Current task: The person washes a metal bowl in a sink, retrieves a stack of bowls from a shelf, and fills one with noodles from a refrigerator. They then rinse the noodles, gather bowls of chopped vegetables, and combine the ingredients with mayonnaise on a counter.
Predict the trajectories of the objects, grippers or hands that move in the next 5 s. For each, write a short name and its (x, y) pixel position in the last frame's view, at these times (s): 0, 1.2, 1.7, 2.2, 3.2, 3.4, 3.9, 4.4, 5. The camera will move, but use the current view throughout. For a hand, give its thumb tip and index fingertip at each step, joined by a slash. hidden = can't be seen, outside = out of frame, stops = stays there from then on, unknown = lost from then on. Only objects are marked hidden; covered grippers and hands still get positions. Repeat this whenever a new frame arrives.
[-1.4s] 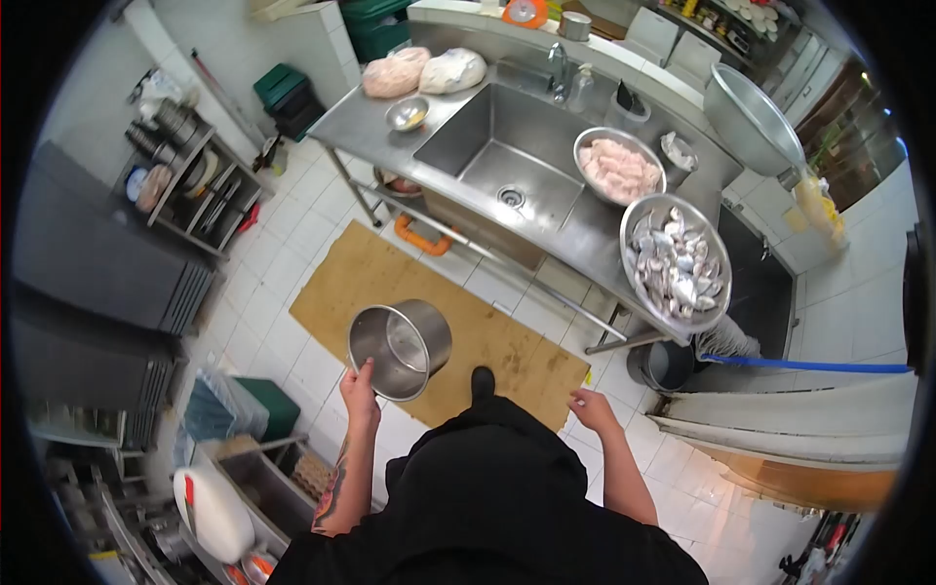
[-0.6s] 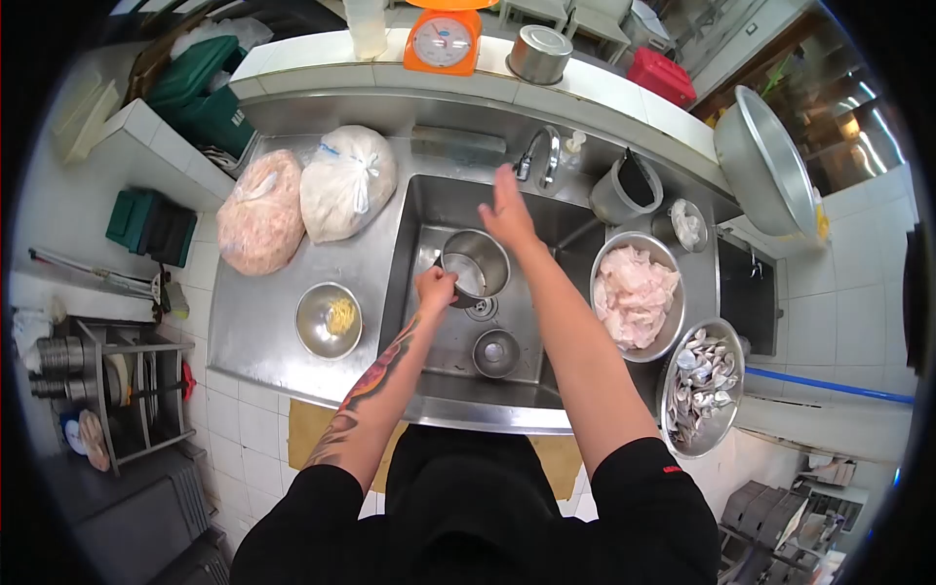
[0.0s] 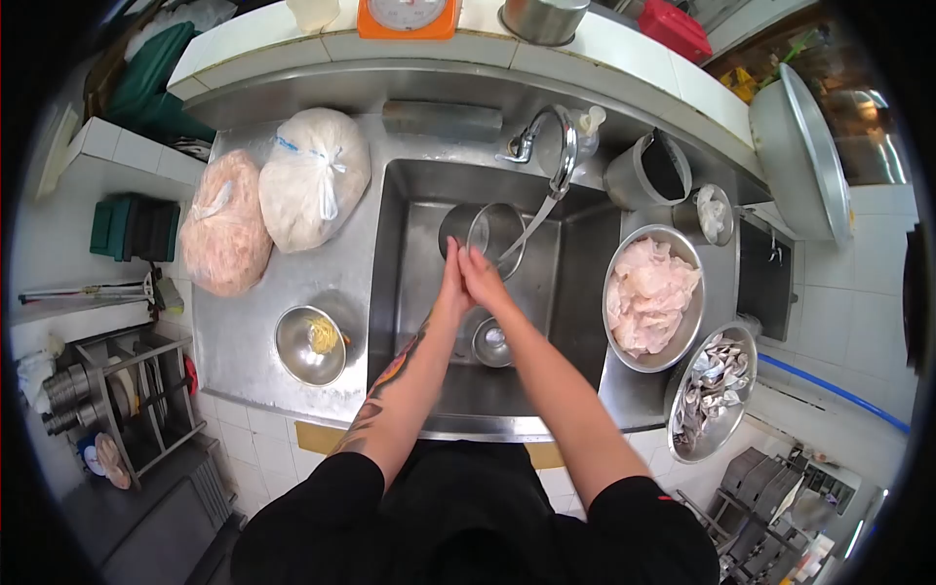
large steel pot: (484, 240) (491, 236) (492, 246) (486, 252) (491, 275) (499, 276) (508, 268) (497, 262) (501, 264)
left hand: (457, 235)/(474, 242) (458, 240)/(470, 240) (451, 245)/(473, 253) (444, 244)/(456, 244) (457, 263)/(469, 262) (467, 263)/(459, 252) (481, 263)/(470, 252) (471, 243)/(467, 231) (478, 257)/(466, 243)
right hand: (462, 246)/(461, 256) (483, 227)/(461, 245) (479, 232)/(455, 260) (492, 253)/(472, 258) (474, 318)/(471, 298) (505, 253)/(497, 255) (493, 239)/(485, 238) (468, 247)/(464, 249) (477, 246)/(484, 251)

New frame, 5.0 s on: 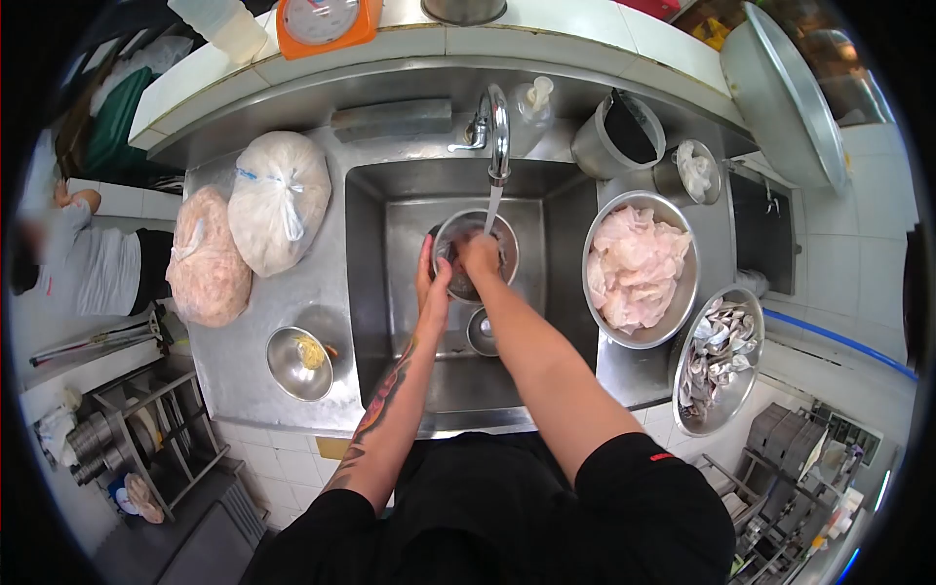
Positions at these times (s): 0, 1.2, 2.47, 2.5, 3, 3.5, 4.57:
large steel pot: (475, 254) (457, 246) (483, 262) (480, 265) (506, 310) (532, 339) (141, 265)
left hand: (446, 253)/(436, 239) (423, 245)/(413, 226) (461, 215)/(478, 218) (463, 218)/(478, 220) (469, 238)/(459, 199) (308, 395)/(301, 377) (289, 542)/(289, 540)
right hand: (451, 240)/(460, 243) (418, 256)/(415, 251) (522, 249)/(497, 249) (524, 245)/(501, 248) (550, 309)/(536, 319) (543, 333)/(523, 330) (109, 291)/(116, 294)

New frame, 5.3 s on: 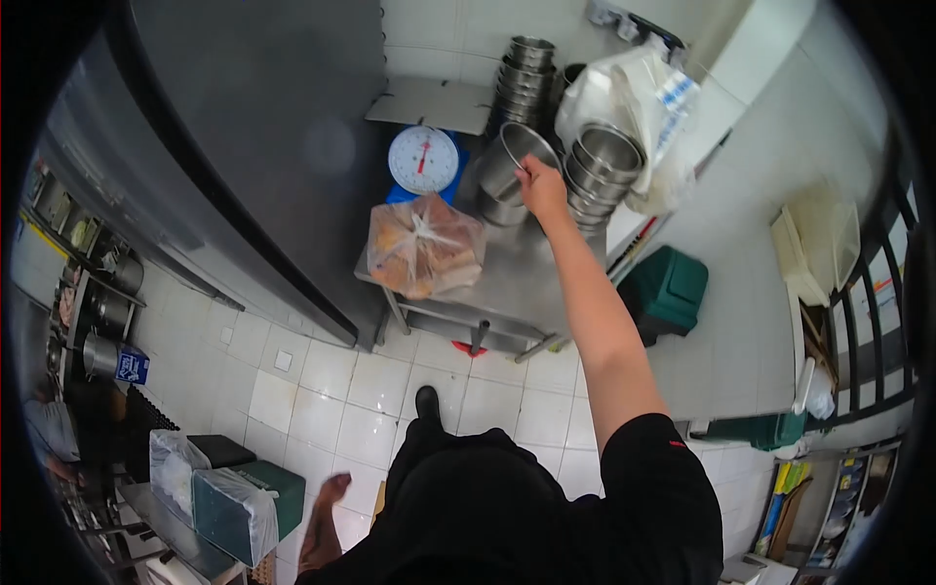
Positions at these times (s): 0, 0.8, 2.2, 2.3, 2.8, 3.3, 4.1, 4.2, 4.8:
small steel cup: (531, 56) (526, 58) (285, 376) (255, 422) (183, 562) (200, 568) (135, 431) (145, 443) (113, 402)
glass refrigerator door: hidden hidden hidden hidden (96, 209) (96, 209) (96, 209) (96, 209) (135, 136)
left hand: (346, 474)/(347, 474) (518, 64)/(514, 52) (266, 431)/(234, 396) (252, 476)/(212, 449) (193, 558)/(169, 566) (198, 558)/(193, 573) (121, 430)/(123, 430) (133, 443)/(135, 446) (103, 400)/(105, 403)
right hand: (519, 164)/(524, 165) (546, 47)/(550, 53) (306, 324)/(290, 329) (299, 361)/(291, 367) (309, 397)/(305, 389) (180, 370)/(184, 367) (137, 286)/(134, 278) (91, 247)/(87, 227) (121, 107)/(132, 98)

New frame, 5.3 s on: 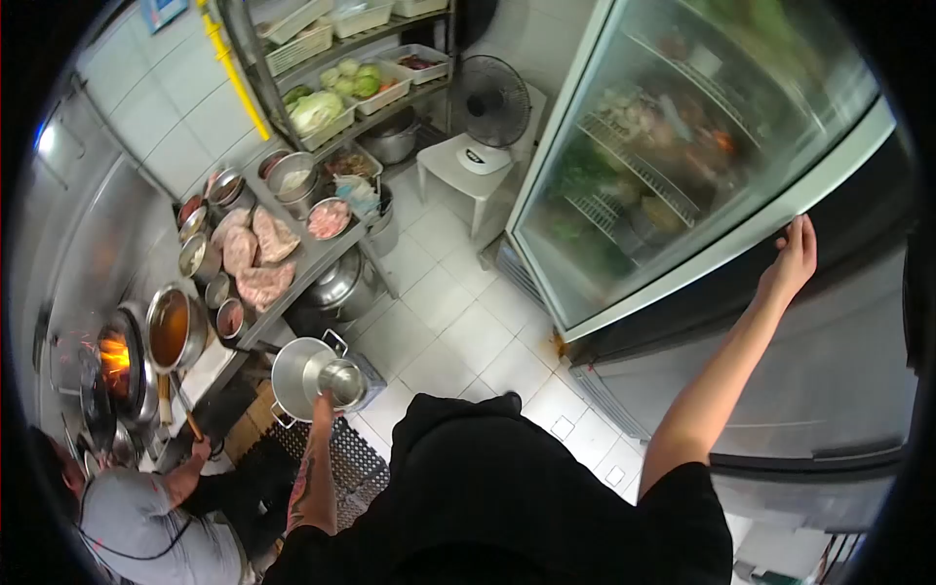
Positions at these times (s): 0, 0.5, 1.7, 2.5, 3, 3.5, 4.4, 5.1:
small steel cup: (341, 385) (387, 224) (446, 250) (444, 224) (494, 198) (535, 209) (613, 229) (609, 233)
glass refrigerator door: (680, 168) (510, 166) (494, 76) stops
steel pot of bean sprouts: (654, 216) (654, 216) (653, 224) (650, 223) (697, 175) (690, 183) stops
left hand: (327, 384)/(331, 384) (377, 231)/(395, 228) (442, 253)/(445, 252) (435, 213)/(435, 222) (486, 174)/(482, 192) (529, 182)/(529, 204) (613, 207)/(595, 214) (607, 212)/(598, 220)
right hand: (799, 214)/(798, 208) (568, 346)/(569, 338) (666, 220)/(662, 219) (680, 223)/(677, 226) (707, 171)/(701, 171) (650, 226)/(655, 223) (651, 224)/(661, 222) (616, 232)/(620, 228)

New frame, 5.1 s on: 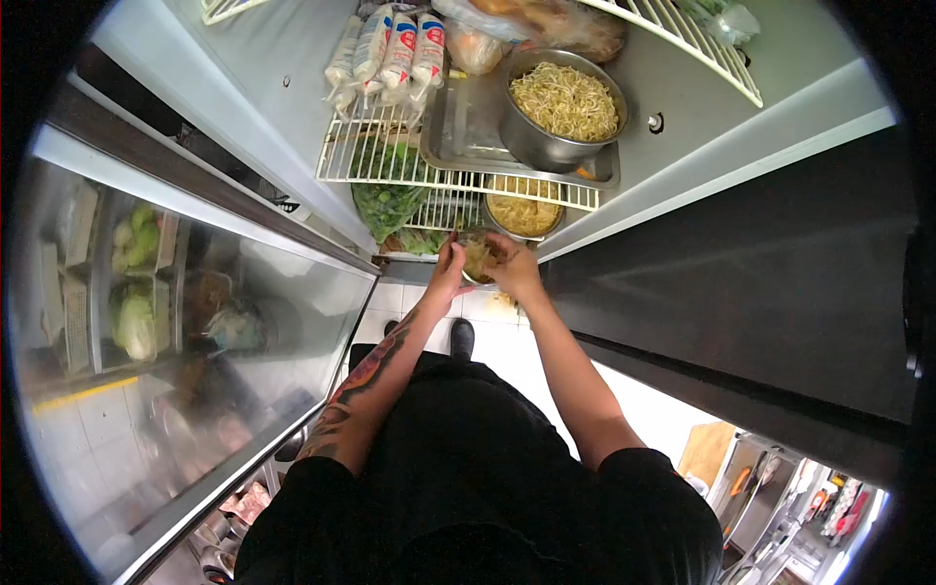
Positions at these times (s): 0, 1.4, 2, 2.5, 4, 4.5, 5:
right hand: (485, 252)/(489, 236) (516, 196)/(518, 177) (501, 226)/(504, 208) (473, 259)/(468, 249) (506, 190)/(512, 173) (530, 194)/(540, 178) (530, 197)/(542, 185)

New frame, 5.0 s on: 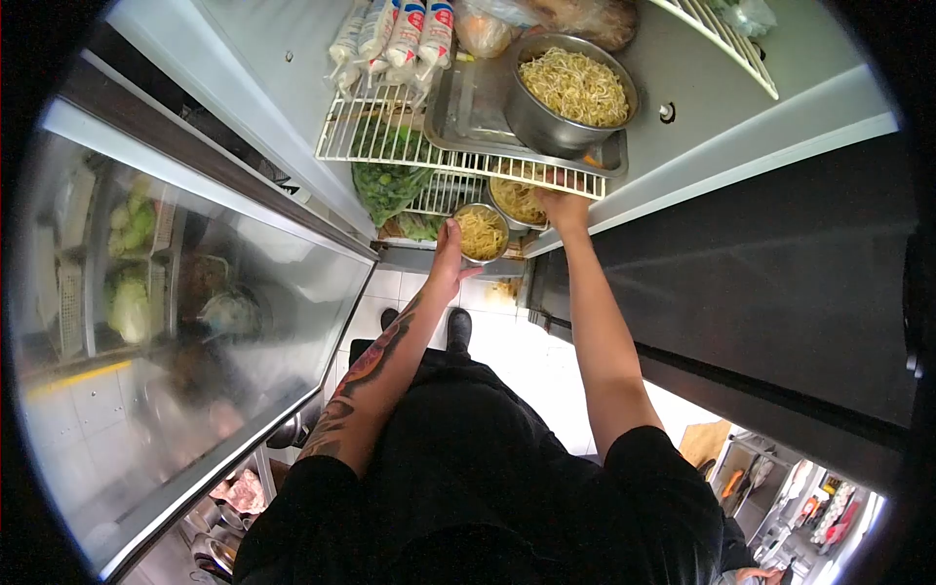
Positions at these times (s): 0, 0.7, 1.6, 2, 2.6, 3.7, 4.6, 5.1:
small steel cup: (478, 234) (452, 238) (458, 232) (453, 236) (477, 233) (478, 230) (477, 231) (463, 234)
portion of yellow noodles: (478, 235) (448, 240) (456, 228) (449, 236) (477, 233) (478, 230) (477, 231) (460, 232)
left hand: (450, 215)/(453, 218) (429, 222)/(435, 221) (427, 220)/(431, 219) (425, 221)/(439, 220) (447, 214)/(459, 219) (449, 212)/(458, 215) (449, 211)/(456, 213) (437, 215)/(446, 215)
right hand: (535, 184)/(547, 172) (459, 241)/(450, 226) (463, 247)/(456, 242) (462, 239)/(460, 240) (522, 205)/(520, 176) (532, 174)/(542, 159) (495, 210)/(498, 192) (473, 236)/(468, 213)

